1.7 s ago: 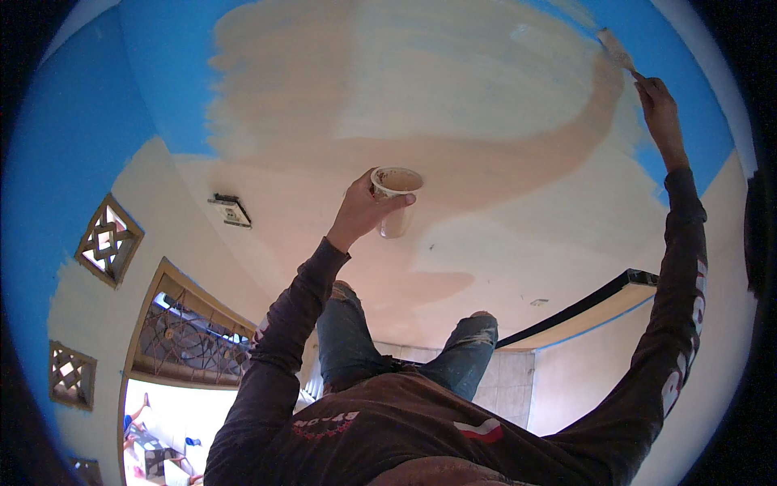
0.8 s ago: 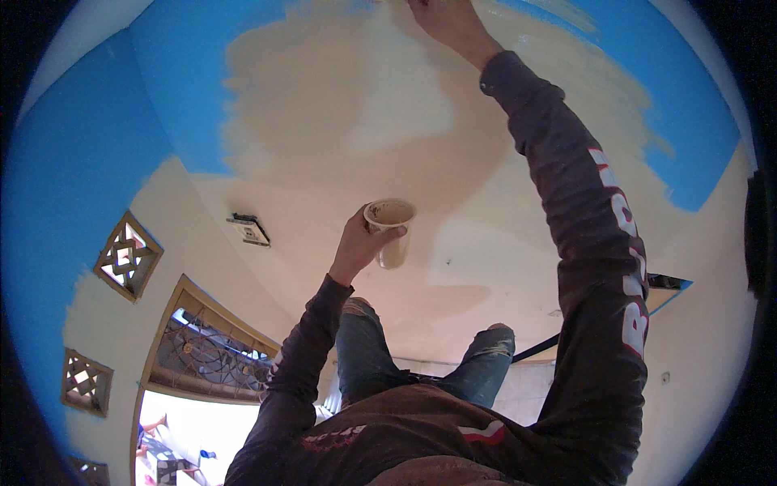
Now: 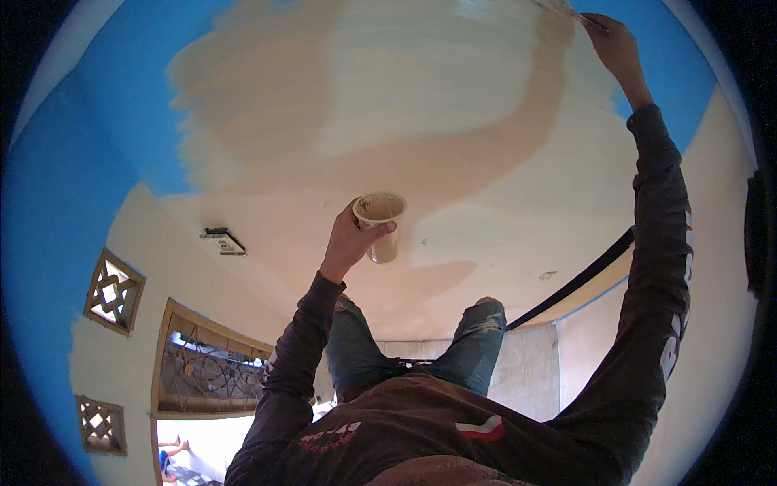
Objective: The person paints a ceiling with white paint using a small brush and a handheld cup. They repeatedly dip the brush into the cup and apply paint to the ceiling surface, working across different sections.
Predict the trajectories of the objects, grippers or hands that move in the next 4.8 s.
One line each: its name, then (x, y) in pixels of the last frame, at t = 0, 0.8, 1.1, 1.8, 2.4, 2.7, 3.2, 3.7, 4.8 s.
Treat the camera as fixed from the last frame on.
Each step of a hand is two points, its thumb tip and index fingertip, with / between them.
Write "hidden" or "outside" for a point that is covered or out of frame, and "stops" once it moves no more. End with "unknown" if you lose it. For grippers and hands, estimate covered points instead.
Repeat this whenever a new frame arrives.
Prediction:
plastic paint cup: (380, 221) (395, 276) (393, 292) (397, 308) stops
small paintbrush with orange-tipped handle: (563, 7) hidden hidden (582, 15) (591, 21) (595, 24) (602, 29) outside (573, 7)
left hand: (393, 224)/(378, 202) (410, 293)/(391, 262) (407, 309)/(388, 280) (409, 325)/(393, 296) (407, 323)/(390, 295) (406, 324)/(389, 296) (409, 326)/(394, 297) stops
right hand: (582, 20)/(584, 12) outside outside (598, 27)/(599, 18) outside outside (623, 48)/(624, 41) outside (600, 23)/(599, 16)

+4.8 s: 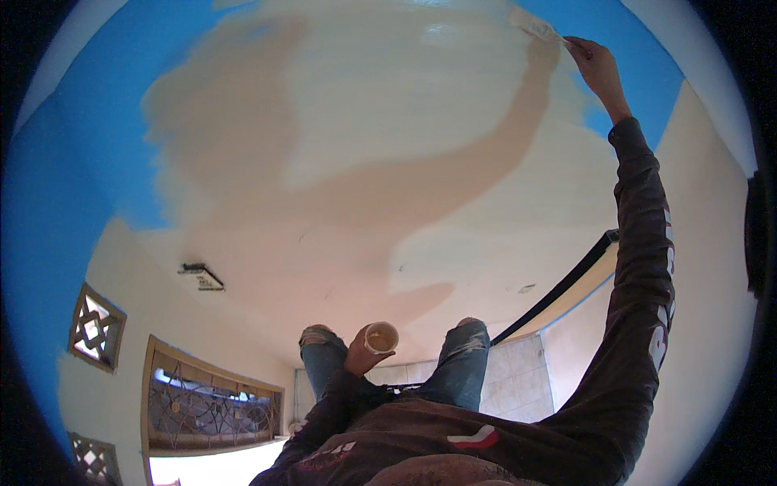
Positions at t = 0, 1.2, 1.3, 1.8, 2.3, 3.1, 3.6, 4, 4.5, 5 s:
small paintbrush with orange-tipped handle: (540, 29) hidden hidden (249, 11) (178, 48) (383, 1) (503, 19) (592, 69) (532, 43) (561, 58)
right hand: (567, 43)/(565, 35) (442, 2)/(449, 1) (395, 3)/outside (228, 60)/(231, 48) (156, 88)/(160, 78) (291, 12)/(297, 15) (528, 32)/(531, 24) (605, 75)/(606, 70) (549, 53)/(548, 35) (421, 25)/(430, 12)

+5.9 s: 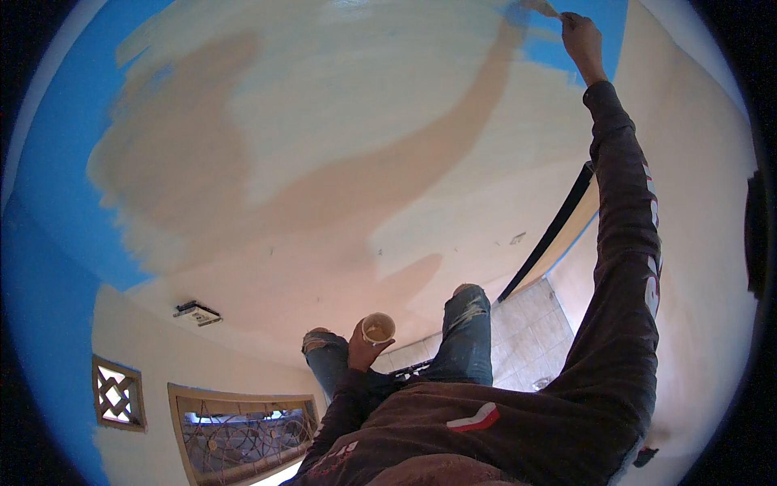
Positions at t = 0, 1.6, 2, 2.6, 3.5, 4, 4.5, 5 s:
plastic paint cup: (378, 328) hidden (386, 322) (386, 324) (381, 338) (388, 342) stops
small paintbrush with orange-tipped handle: (544, 9) hidden (119, 107) (267, 60) (411, 295) (407, 301) (435, 132) hidden
right hand: (563, 18)/(561, 17) (100, 146)/(101, 137) (133, 87)/(138, 83) (311, 73)/(313, 68) (420, 314)/(417, 310) (417, 316)/(414, 313) (432, 154)/(423, 127) outside

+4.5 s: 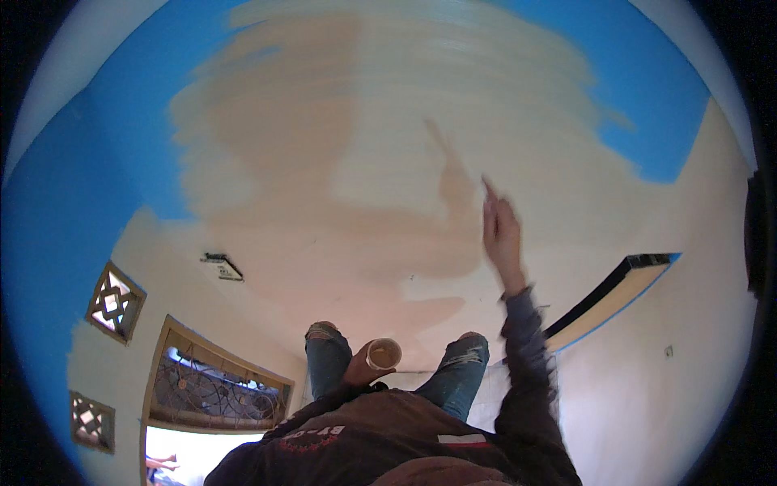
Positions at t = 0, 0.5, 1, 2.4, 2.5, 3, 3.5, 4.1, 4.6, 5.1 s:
small paintbrush with orange-tipped handle: (489, 188) hidden hidden (602, 44) (611, 47) hidden hidden hidden (632, 48) hidden
right hand: (481, 207)/(481, 181) outside outside (627, 55)/(617, 41) (635, 62)/(628, 46) (614, 56)/(615, 52) outside outside (643, 52)/(648, 53) (478, 5)/(480, 6)

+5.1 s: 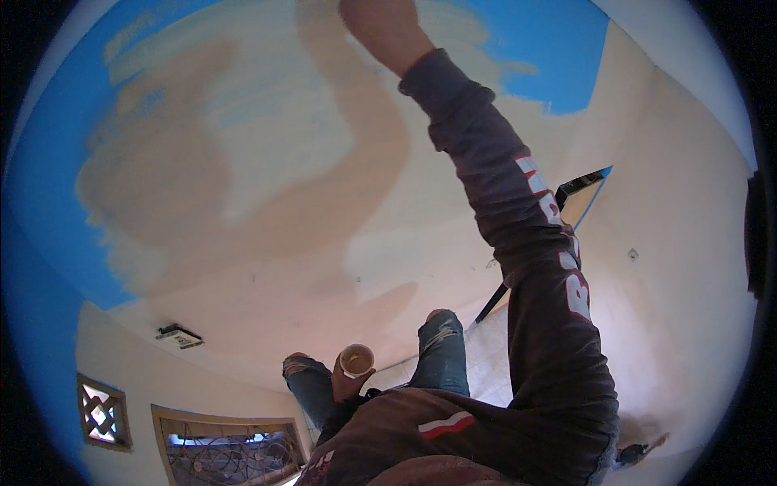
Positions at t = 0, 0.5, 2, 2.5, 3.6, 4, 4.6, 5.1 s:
plastic paint cup: hidden (355, 360) (360, 359) (377, 351) (366, 357) (344, 354) (362, 347) (363, 347)
small paintbrush with orange-tipped handle: hidden hidden (386, 312) (356, 309) (359, 324) (411, 289) (416, 298) (412, 304)
right hand: outside outside (399, 337)/(391, 330) (379, 326)/(372, 321) (389, 329)/(382, 331) (441, 298)/(431, 298) (450, 293)/(437, 295) (449, 298)/(435, 300)

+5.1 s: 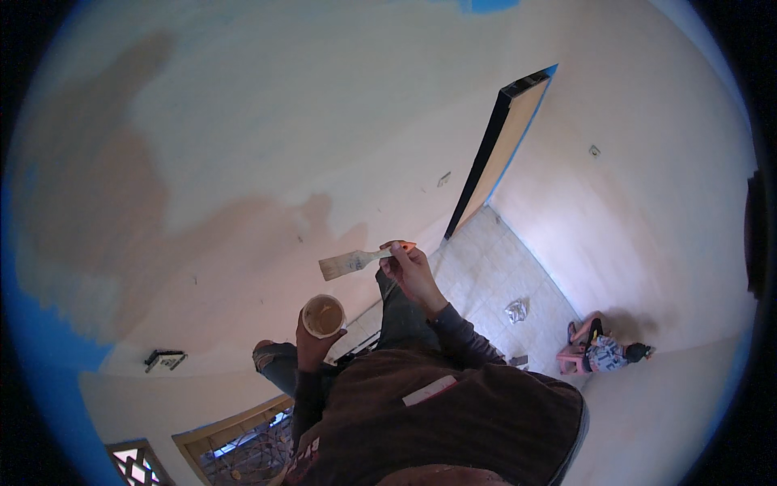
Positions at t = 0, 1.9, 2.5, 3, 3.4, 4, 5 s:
plastic paint cup: (323, 316) (312, 330) (311, 330) (303, 328) (305, 329) (304, 329) (305, 337)
small paintbrush with orange-tipped handle: (357, 260) outside outside outside outside (390, 1) outside
left hand: (345, 331)/(317, 304) (335, 340)/(305, 321) (334, 340)/(305, 319) (327, 338)/(297, 318) (328, 340)/(299, 319) (326, 340)/(298, 320) (327, 346)/(299, 328)
right hand: (396, 243)/(381, 248) outside (389, 15)/(397, 3) outside (391, 20)/(398, 7) (401, 23)/(408, 8) outside

